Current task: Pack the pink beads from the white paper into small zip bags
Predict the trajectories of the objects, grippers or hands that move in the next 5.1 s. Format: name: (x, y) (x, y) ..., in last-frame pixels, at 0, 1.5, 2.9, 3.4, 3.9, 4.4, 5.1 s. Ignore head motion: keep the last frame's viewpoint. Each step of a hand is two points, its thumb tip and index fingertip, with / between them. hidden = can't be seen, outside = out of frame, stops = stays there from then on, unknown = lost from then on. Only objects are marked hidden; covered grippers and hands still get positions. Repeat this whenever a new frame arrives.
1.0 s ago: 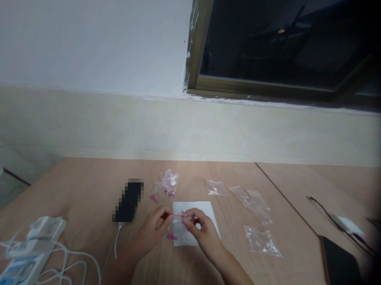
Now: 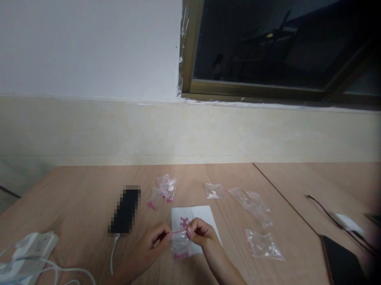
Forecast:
small clear zip bag with pink beads: (180, 244) (180, 246) (184, 246) (184, 247) (183, 249) (180, 250) (172, 253)
left hand: (173, 234)/(170, 245) (179, 238)/(176, 248) (178, 242)/(178, 248) (177, 241)/(177, 247) (178, 244)/(179, 252) (179, 244)/(176, 255) (178, 241)/(174, 253)
right hand: (188, 228)/(193, 237) (181, 235)/(183, 239) (185, 237)/(186, 238) (186, 238)/(188, 241) (182, 237)/(181, 242) (178, 240)/(177, 246) (176, 241)/(178, 244)

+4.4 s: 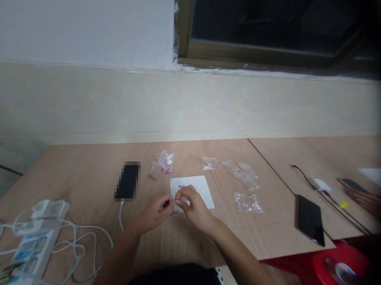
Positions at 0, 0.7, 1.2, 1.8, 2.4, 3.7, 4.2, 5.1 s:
small clear zip bag with pink beads: (177, 207) (170, 209) (170, 203) (159, 168) stops
small clear zip bag: (210, 164) (210, 164) (210, 164) (209, 162) (214, 169) (176, 215) (175, 221) (172, 209)
left hand: (175, 203)/(173, 211) (175, 201)/(171, 210) (165, 198)/(165, 205) (155, 160)/(156, 162) (150, 173)/(149, 167) (176, 211)/(170, 217) (180, 218)/(172, 224) (165, 213)/(174, 202)
right hand: (175, 200)/(174, 204) (173, 201)/(175, 204) (175, 198)/(181, 201) (210, 169)/(210, 162) (214, 174)/(210, 171) (178, 216)/(176, 221) (177, 221)/(178, 228) (181, 211)/(182, 214)

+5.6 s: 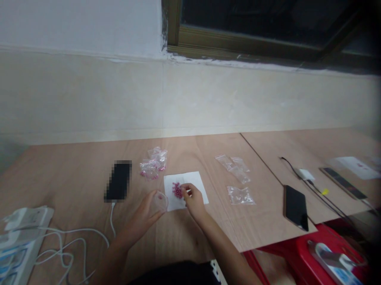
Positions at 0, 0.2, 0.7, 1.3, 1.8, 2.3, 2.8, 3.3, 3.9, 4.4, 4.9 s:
right hand: (182, 189)/(180, 192) (187, 188)/(182, 188) (172, 197)/(170, 198) (188, 196)/(184, 194) (171, 202)/(169, 202) (187, 190)/(184, 190) (180, 194)/(179, 195) (187, 189)/(183, 185) (180, 190)/(179, 190) (187, 190)/(183, 188) (177, 193)/(174, 192)

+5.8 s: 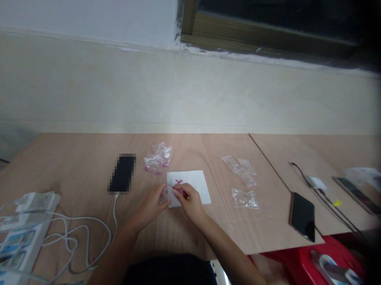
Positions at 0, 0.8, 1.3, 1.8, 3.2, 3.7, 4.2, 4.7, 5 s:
small clear zip bag: (167, 195) (166, 194) (166, 190) (171, 196) (170, 205) (170, 212) (168, 208) (161, 161) (158, 163)
left hand: (169, 201)/(169, 187) (170, 199)/(169, 186) (168, 196)/(164, 185) (166, 194)/(167, 193) (170, 202)/(168, 207) (169, 204)/(167, 209) (161, 204)/(159, 210) (160, 156)/(160, 158) (155, 160)/(153, 156)
right hand: (177, 189)/(174, 189) (174, 191)/(171, 189) (172, 193)/(173, 190) (178, 189)/(179, 194) (170, 200)/(171, 202) (170, 203)/(173, 206) (176, 203)/(180, 207) (227, 190)/(225, 189) (231, 195)/(228, 194)

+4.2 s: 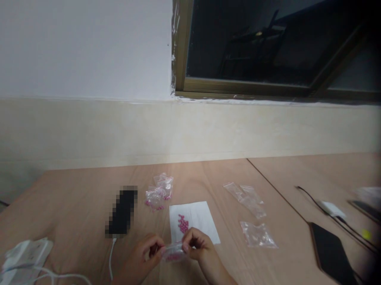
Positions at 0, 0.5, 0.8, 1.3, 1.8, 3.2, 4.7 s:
small clear zip bag: (173, 253) (165, 194) (162, 197) (159, 198) stops
small clear zip bag: (258, 235) (264, 234) (260, 234) (217, 228) (177, 259) (173, 248) (170, 233)
left hand: (166, 247)/(164, 256) (163, 189)/(163, 191) (159, 193)/(157, 190) (177, 234)/(178, 237) (181, 259)/(179, 266) (169, 254)/(178, 242) (175, 243)/(175, 224)
right hand: (182, 245)/(187, 251) (238, 226)/(235, 225) (244, 233)/(240, 231) (218, 229)/(216, 230) (179, 250)/(180, 256) (178, 253)/(180, 264) (182, 223)/(180, 226)

